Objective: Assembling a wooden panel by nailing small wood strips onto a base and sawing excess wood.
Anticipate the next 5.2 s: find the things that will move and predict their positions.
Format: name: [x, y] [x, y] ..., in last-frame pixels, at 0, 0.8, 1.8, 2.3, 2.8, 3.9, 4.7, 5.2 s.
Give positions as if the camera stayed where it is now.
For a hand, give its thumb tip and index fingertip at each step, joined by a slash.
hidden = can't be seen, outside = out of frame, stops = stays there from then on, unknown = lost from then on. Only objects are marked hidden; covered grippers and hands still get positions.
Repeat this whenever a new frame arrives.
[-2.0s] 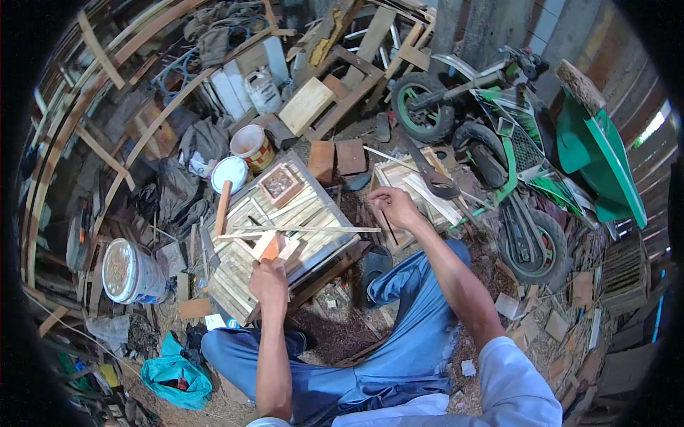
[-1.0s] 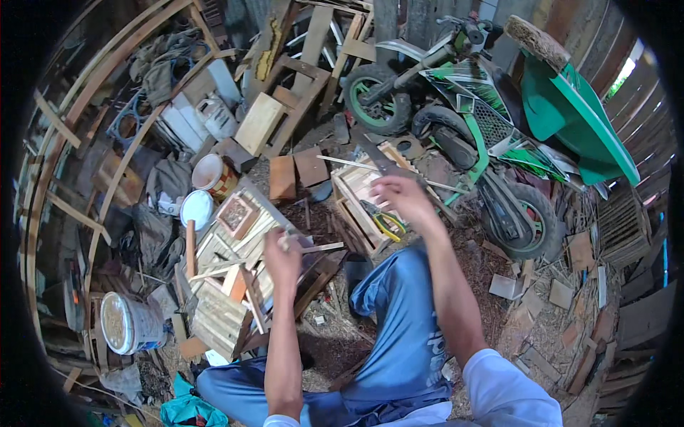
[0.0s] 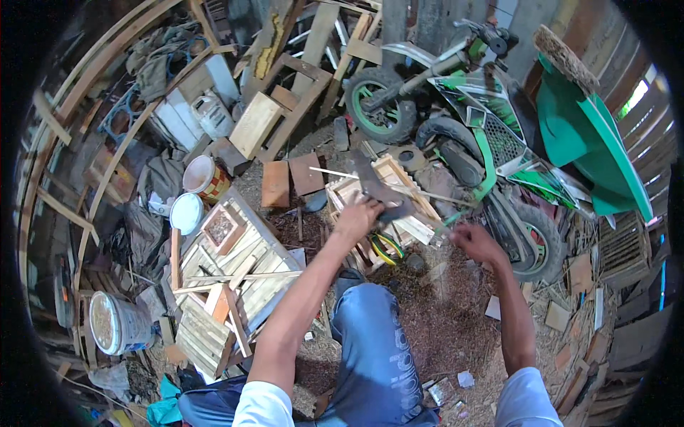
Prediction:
hammer with wooden handle: [449, 226] [373, 175] [228, 203] [235, 197] [229, 209] [242, 260] [237, 280] [236, 305]
left hand: [376, 216]/[385, 201] [356, 212]/[358, 202] [222, 222]/[224, 220] [222, 220]/[222, 220] [214, 228]/[211, 226] [236, 341]/[235, 328] [227, 356]/[224, 344] [212, 347]/[211, 343]
right hand: [451, 235]/[452, 232] [373, 165]/[358, 171] [216, 217]/[229, 206] [223, 210]/[237, 198] [217, 222]/[230, 209] [258, 258]/[250, 250] [241, 304]/[237, 281] [252, 328]/[243, 307]

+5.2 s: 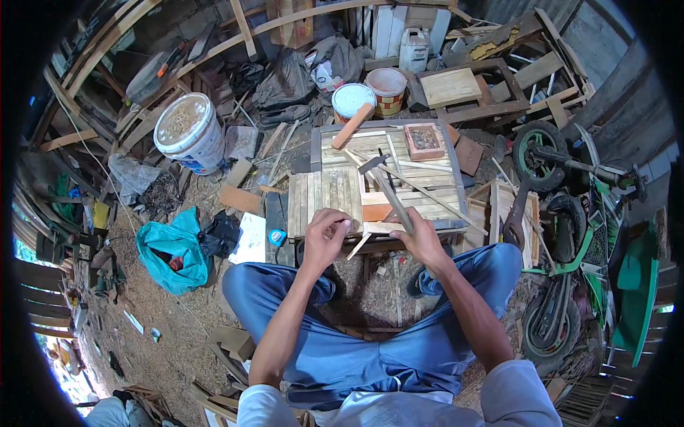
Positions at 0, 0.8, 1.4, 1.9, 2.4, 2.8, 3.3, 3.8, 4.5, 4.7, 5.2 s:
hammer with wooden handle: [395, 203] [394, 198] [406, 206] [406, 204] [406, 204] [404, 204] [403, 204] [404, 205] [402, 202] [410, 198] [398, 243]
left hand: [346, 220]/[347, 216] [352, 221]/[355, 214] [353, 220]/[354, 216] [357, 219]/[357, 215] [356, 222]/[357, 218] [360, 223]/[362, 219] stops
right hand: [394, 230]/[399, 209] [394, 225]/[401, 207] [392, 225]/[401, 209] [390, 225]/[401, 213] [391, 225]/[402, 216] [390, 224]/[401, 213] [390, 224]/[401, 210] [389, 222]/[398, 210] [389, 221]/[398, 210] [406, 206]/[414, 201] [403, 270]/[408, 260]

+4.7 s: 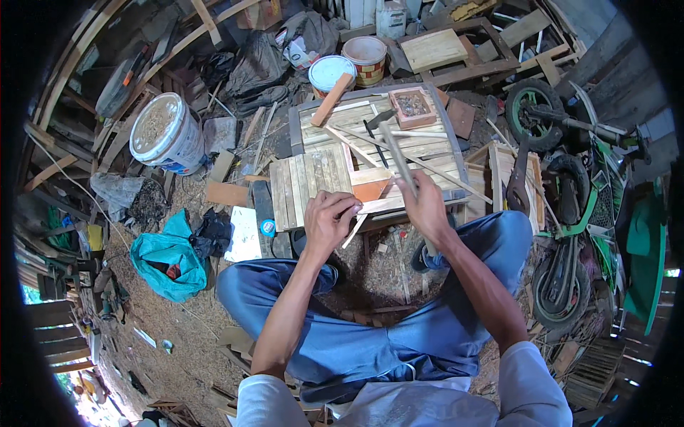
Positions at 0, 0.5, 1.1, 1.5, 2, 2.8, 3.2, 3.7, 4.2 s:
hammer with wooden handle: [403, 171] [395, 222] [395, 226] [389, 235] [395, 226] [391, 236] [390, 229] [391, 234] [397, 232]
right hand: [400, 179]/[408, 174] [404, 252]/[409, 240] [403, 259]/[409, 241] [401, 259]/[407, 246] [403, 260]/[407, 242] [403, 259]/[405, 247] [404, 257]/[407, 245] stops

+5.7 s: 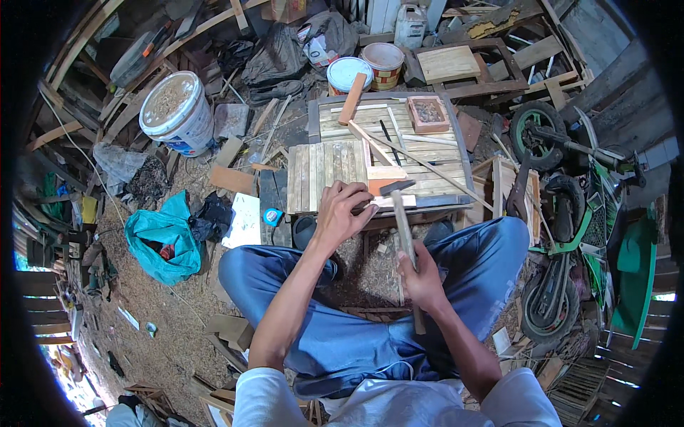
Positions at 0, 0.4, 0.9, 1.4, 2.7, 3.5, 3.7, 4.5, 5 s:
hammer with wooden handle: [406, 243] [404, 242] [407, 242] [402, 223] [409, 214] [397, 230] [414, 210] [410, 215] [401, 219]
right hand: [400, 251]/[400, 248] [399, 254]/[400, 249] [402, 251]/[407, 239] [409, 252]/[416, 236] [412, 245]/[417, 234] [404, 252]/[409, 242] [408, 244]/[414, 236] [414, 241]/[421, 234] [407, 244]/[416, 237]

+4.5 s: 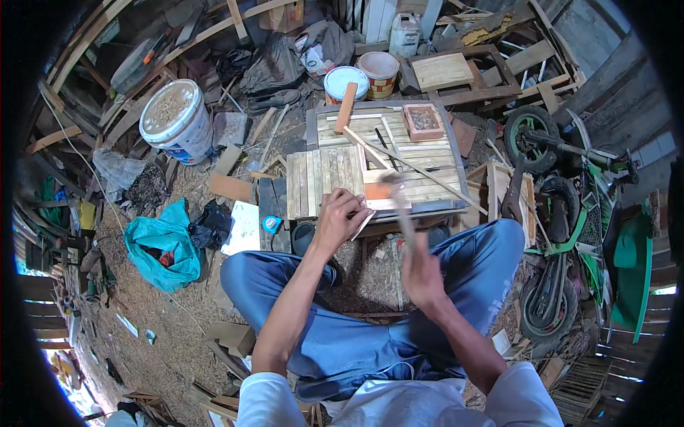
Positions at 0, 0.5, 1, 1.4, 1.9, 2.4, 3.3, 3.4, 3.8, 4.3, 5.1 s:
hammer with wooden handle: [405, 220] [397, 224] [408, 207] [396, 222] [400, 162] [387, 159] [415, 163] [416, 162] [410, 173] [416, 169] [379, 181]
slatted wooden panel: [335, 181] [335, 181] [334, 180] [337, 179] [339, 178] [329, 176] [357, 168] [358, 165] [358, 165] [359, 180] [354, 178]
left hand: [368, 209]/[361, 203] [365, 211]/[360, 203] [363, 210]/[358, 206] [366, 207]/[359, 202] [318, 196]/[298, 184] [288, 179]/[275, 178] [338, 122]/[328, 110] [339, 121]/[328, 110] [294, 190]/[289, 184] [318, 206]/[307, 192] [340, 232]/[307, 191]
right hand: [409, 244]/[416, 238] [403, 248]/[411, 242] [407, 236]/[414, 231] [402, 244]/[408, 238] [403, 172]/[405, 162] [387, 171]/[390, 161] [387, 157]/[401, 150] [388, 155]/[403, 148] [388, 159]/[394, 156] [400, 174]/[414, 172] [370, 211]/[379, 182]

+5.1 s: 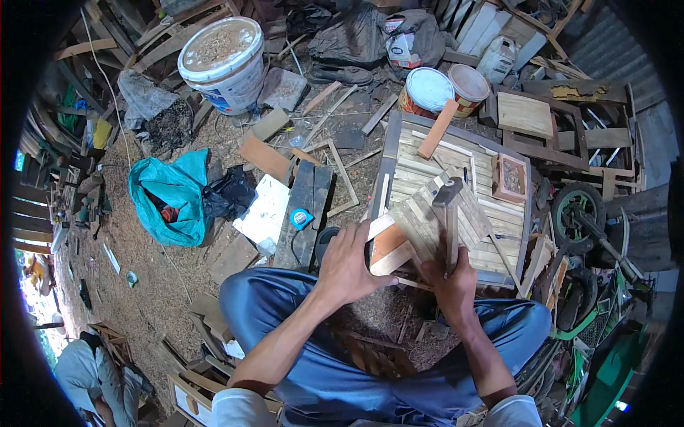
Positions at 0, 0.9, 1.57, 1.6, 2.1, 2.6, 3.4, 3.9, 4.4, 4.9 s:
hammer with wooden handle: [451, 233] [424, 246] [406, 255] [403, 257] [414, 243] [417, 241] [538, 221] [538, 233] stops
slatted wooden panel: [427, 221] [439, 220] [423, 230] [422, 230] [426, 227] [438, 226] [479, 249] [496, 247] stops
left hand: [389, 276]/[368, 216] [391, 272]/[372, 216] [380, 275]/[359, 218] [381, 275]/[360, 217] [380, 272]/[359, 214] [388, 269]/[366, 213] [490, 215]/[488, 201] [494, 171]/[494, 170] [485, 168]/[488, 167] [502, 157]/[499, 152]
right hand: [429, 262]/[451, 234] [430, 281]/[437, 266] [414, 283]/[425, 275] [415, 283]/[425, 275] [416, 274]/[427, 270] [420, 271]/[430, 264] [540, 207]/[539, 199] [545, 221]/[540, 214] stops

